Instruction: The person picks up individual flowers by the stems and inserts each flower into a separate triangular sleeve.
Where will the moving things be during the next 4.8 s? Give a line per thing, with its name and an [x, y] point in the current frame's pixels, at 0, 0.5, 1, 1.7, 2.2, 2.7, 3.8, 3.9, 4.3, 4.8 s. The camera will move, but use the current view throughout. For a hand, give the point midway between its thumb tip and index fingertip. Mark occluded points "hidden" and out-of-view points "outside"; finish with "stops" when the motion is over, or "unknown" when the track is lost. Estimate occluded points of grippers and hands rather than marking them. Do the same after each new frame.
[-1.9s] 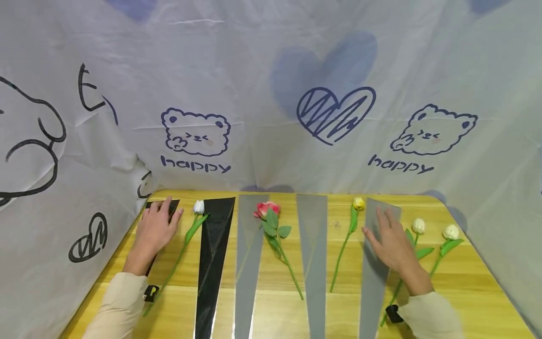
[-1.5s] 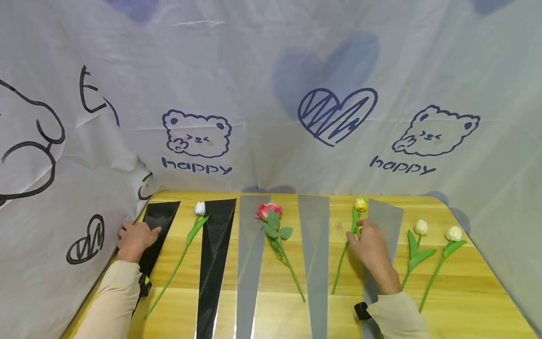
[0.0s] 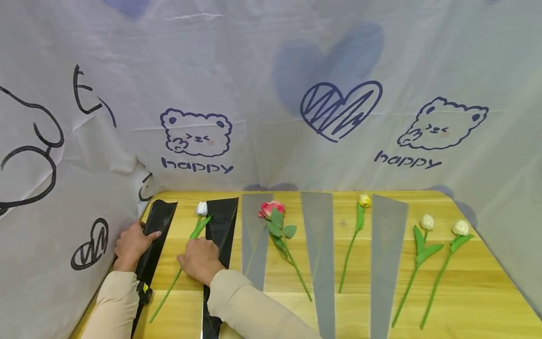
black triangular flower sleeve: [152, 250] [155, 249] [166, 244] [250, 227] [271, 230] [273, 231] [282, 237] [282, 238] stops
white and blue tulip: [186, 257] [194, 257] [211, 242] [294, 211] [334, 206] [331, 207] [353, 191] [355, 192] [402, 180] [399, 178]
left hand: [155, 227] [156, 227] [166, 215] [238, 197] [267, 206] [270, 207] [282, 217] [283, 217] [286, 220] [292, 226]
right hand: [187, 256] [193, 254] [218, 242] [293, 207] [329, 200] [325, 201] [349, 184] [354, 182] [391, 178] [383, 179]

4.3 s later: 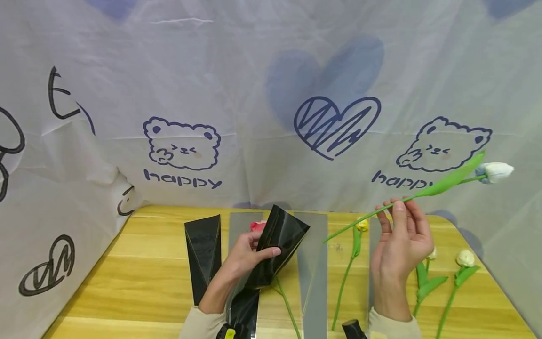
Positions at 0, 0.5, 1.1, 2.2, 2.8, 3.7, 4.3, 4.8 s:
black triangular flower sleeve: [269, 264] [272, 267] [274, 268] stops
white and blue tulip: [402, 201] [399, 199] [357, 202] [327, 208] [310, 220] [318, 230] [310, 233] [289, 250]
left hand: [276, 241] [283, 248] [285, 249] [289, 244] [288, 241] [288, 246] [292, 246] [291, 240]
right hand: [391, 198] [383, 199] [350, 199] [322, 208] [308, 219] [352, 199] [342, 205] [314, 213]

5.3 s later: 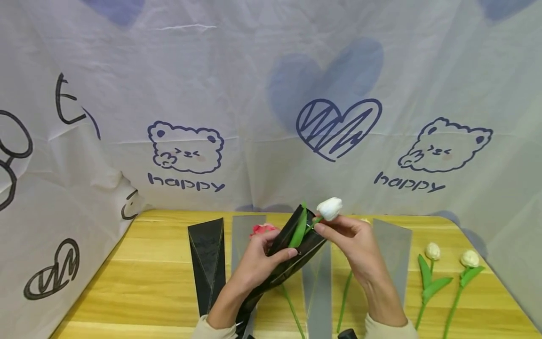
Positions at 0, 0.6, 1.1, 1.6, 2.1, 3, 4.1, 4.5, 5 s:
black triangular flower sleeve: [280, 267] [278, 265] [286, 262] [298, 256] [301, 256] [302, 265] [308, 251] [300, 256] [298, 268]
white and blue tulip: [286, 254] [284, 248] [292, 251] [304, 245] [304, 244] [302, 250] [307, 237] [304, 242] [301, 254]
left hand: [294, 242] [288, 235] [291, 234] [281, 227] [281, 228] [284, 230] [282, 226] [278, 226] [281, 230]
right hand: [313, 219] [322, 213] [317, 221] [326, 213] [320, 216] [304, 224] [320, 208] [322, 201] [324, 218]

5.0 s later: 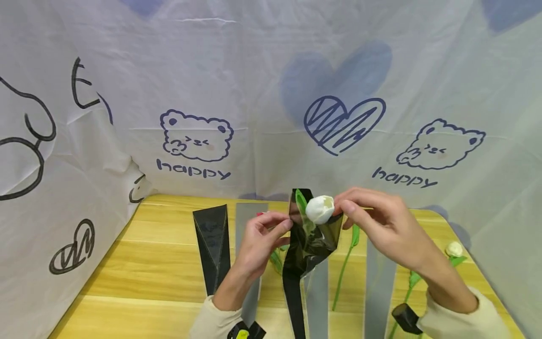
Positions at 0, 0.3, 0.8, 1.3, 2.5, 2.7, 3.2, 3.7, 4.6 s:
black triangular flower sleeve: [305, 252] [302, 252] [299, 250] [312, 245] [306, 233] [305, 230] [308, 228] [308, 233] [322, 250]
white and blue tulip: [307, 240] [307, 241] [307, 241] [319, 233] [314, 221] [315, 216] [315, 218] [313, 221] [324, 229]
left hand: [288, 219] [289, 218] [288, 218] [293, 215] [291, 209] [289, 207] [293, 206] [291, 202] [312, 210]
right hand: [332, 209] [335, 223] [335, 224] [344, 195] [342, 187] [344, 183] [347, 180] [342, 191] [337, 194]

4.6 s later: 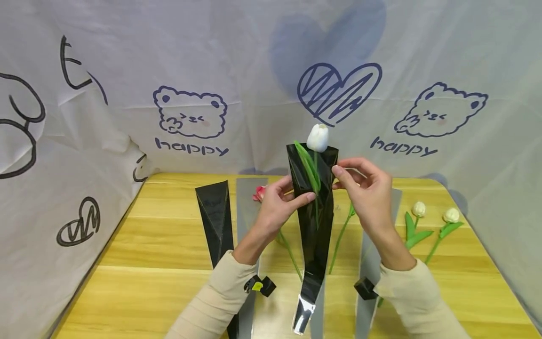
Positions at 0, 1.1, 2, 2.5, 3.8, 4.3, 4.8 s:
black triangular flower sleeve: [316, 221] [314, 229] [309, 219] [314, 205] [258, 209] [177, 242] [171, 249]
white and blue tulip: [318, 202] [315, 211] [309, 201] [311, 211] [254, 206] [175, 231] [173, 234]
left hand: [307, 184] [311, 192] [301, 180] [297, 177] [252, 205] [177, 225] [180, 218]
right hand: [329, 168] [337, 166] [336, 178] [337, 172] [333, 192] [294, 217] [284, 230]

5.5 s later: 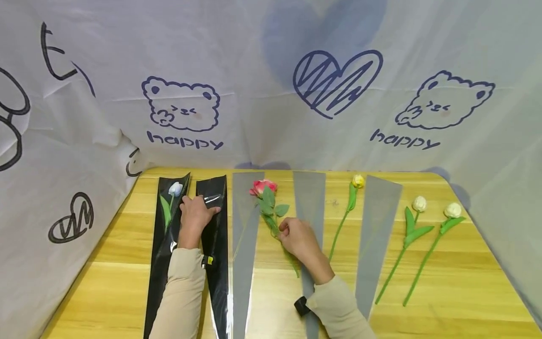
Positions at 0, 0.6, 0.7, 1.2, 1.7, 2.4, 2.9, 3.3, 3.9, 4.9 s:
black triangular flower sleeve: [216, 240] [200, 236] [200, 234] [205, 226] [218, 223] [225, 225] [239, 232] [240, 230] [236, 232] [243, 233]
pink rose with leafy stem: [274, 221] [283, 201] [286, 200] [302, 192] [311, 184] [320, 170] [336, 159] [349, 151] [331, 157] [292, 176]
left hand: [211, 202] [212, 202] [212, 203] [223, 190] [221, 174] [242, 181] [264, 200] [271, 204] stops
right hand: [277, 229] [292, 207] [294, 207] [308, 202] [314, 192] [324, 180] [333, 169] [339, 163] [325, 168] [324, 169]

